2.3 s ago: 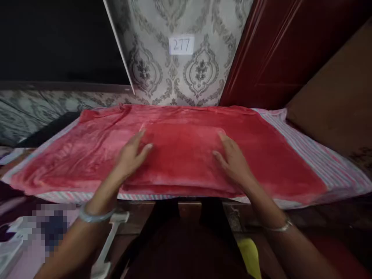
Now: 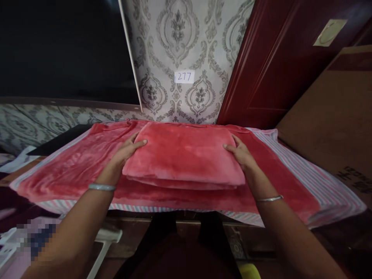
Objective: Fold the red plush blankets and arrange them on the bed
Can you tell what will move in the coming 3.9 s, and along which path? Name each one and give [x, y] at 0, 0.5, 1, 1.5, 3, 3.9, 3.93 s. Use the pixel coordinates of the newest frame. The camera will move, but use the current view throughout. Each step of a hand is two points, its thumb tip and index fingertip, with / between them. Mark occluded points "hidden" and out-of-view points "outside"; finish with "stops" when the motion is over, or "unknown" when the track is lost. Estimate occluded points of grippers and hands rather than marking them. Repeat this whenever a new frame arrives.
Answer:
left hand: [150, 141]/[147, 134] [178, 159]/[177, 148] [180, 170]/[178, 157] [162, 165]/[160, 154] [175, 138]/[170, 133] [186, 147]/[185, 139] [186, 147]/[185, 139]
right hand: [223, 145]/[226, 132] [188, 161]/[187, 151] [184, 169]/[184, 158] [208, 169]/[208, 159] [199, 140]/[203, 137] [189, 144]/[190, 138] [189, 144]/[190, 138]

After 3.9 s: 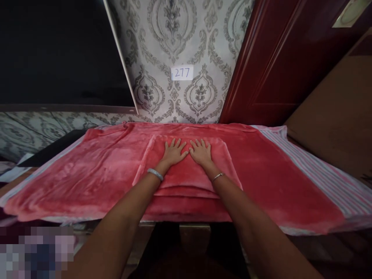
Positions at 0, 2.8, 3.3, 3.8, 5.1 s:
left hand: [187, 151]/[185, 142] [142, 178]/[142, 170] [156, 148]/[157, 149] [162, 138]/[159, 138] [183, 154]/[180, 144]

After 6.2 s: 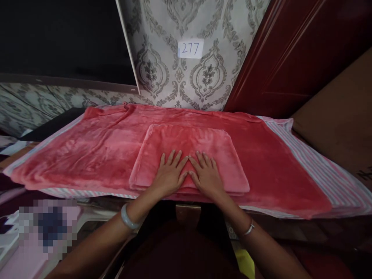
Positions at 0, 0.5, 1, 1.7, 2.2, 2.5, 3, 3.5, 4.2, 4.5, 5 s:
left hand: [187, 172]/[188, 158] [186, 173]/[187, 159] [154, 173]/[153, 159] [170, 127]/[167, 120] [169, 133]/[165, 130] [174, 131]/[169, 119] [188, 147]/[189, 136] [190, 152]/[192, 136] [187, 179]/[189, 163] [162, 180]/[163, 165] [182, 189]/[187, 171]
right hand: [190, 172]/[189, 158] [189, 172]/[188, 159] [220, 179]/[218, 167] [207, 128]/[211, 122] [205, 134]/[207, 133] [204, 131]/[206, 123] [190, 141]/[190, 135] [191, 149]/[191, 138] [193, 174]/[193, 162] [206, 188]/[204, 173] [201, 189]/[198, 171]

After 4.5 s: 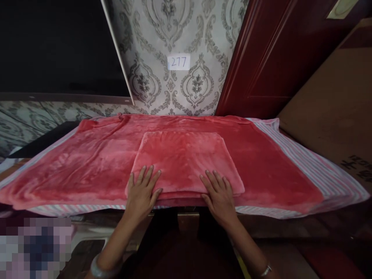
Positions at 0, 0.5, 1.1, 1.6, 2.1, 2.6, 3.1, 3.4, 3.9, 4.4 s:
left hand: [159, 186]/[160, 170] [180, 193]/[183, 175] [181, 193]/[188, 180] [167, 137]/[162, 132] [168, 137]/[163, 129] [184, 153]/[186, 141] [188, 177]/[190, 159] [188, 176]/[189, 161] [149, 190]/[150, 173] [141, 191]/[147, 175]
right hand: [203, 190]/[200, 175] [198, 191]/[193, 174] [196, 191]/[189, 177] [198, 136]/[202, 131] [200, 137]/[203, 131] [190, 145]/[189, 137] [188, 166]/[187, 154] [189, 165]/[188, 155] [214, 186]/[213, 172] [216, 191]/[215, 172]

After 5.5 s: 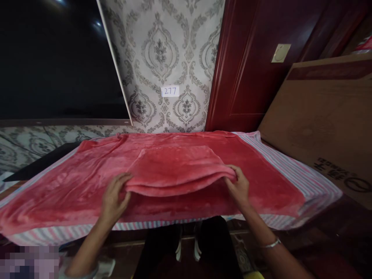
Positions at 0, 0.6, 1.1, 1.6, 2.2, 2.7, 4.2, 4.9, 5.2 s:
left hand: [127, 188]/[132, 178] [140, 126]/[137, 129] [156, 141]/[155, 139] [168, 153]/[166, 150] [168, 152]/[165, 149] [182, 153]/[184, 149] [202, 154]/[206, 152] [173, 150]/[178, 150] [174, 155]/[179, 153]
right hand: [225, 175]/[225, 167] [214, 126]/[216, 129] [198, 139]/[200, 137] [190, 151]/[191, 150] [190, 151]/[191, 148] [181, 162]/[180, 154] [200, 209]/[193, 187] [167, 176]/[162, 168] [165, 196]/[157, 182]

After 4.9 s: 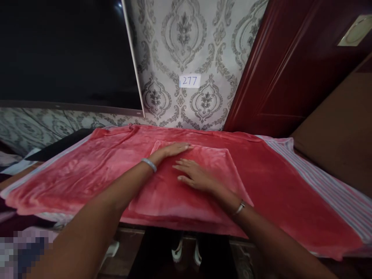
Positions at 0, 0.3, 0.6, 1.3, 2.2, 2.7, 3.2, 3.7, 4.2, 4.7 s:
left hand: [186, 149]/[192, 149] [186, 154]/[192, 153] [186, 155]/[192, 153] [168, 153]/[174, 149] [197, 155]/[202, 150] [197, 155]/[201, 149] [226, 160]/[229, 156] [227, 161]/[230, 156] [200, 150]/[205, 147] [197, 155]/[202, 152]
right hand: [177, 181]/[172, 169] [172, 204]/[165, 185] [173, 241]/[160, 213] [151, 197]/[146, 180] [191, 183]/[187, 169] [198, 234]/[187, 203] [211, 192]/[207, 174] [218, 242]/[213, 205] [194, 185]/[188, 170] [189, 229]/[181, 199]

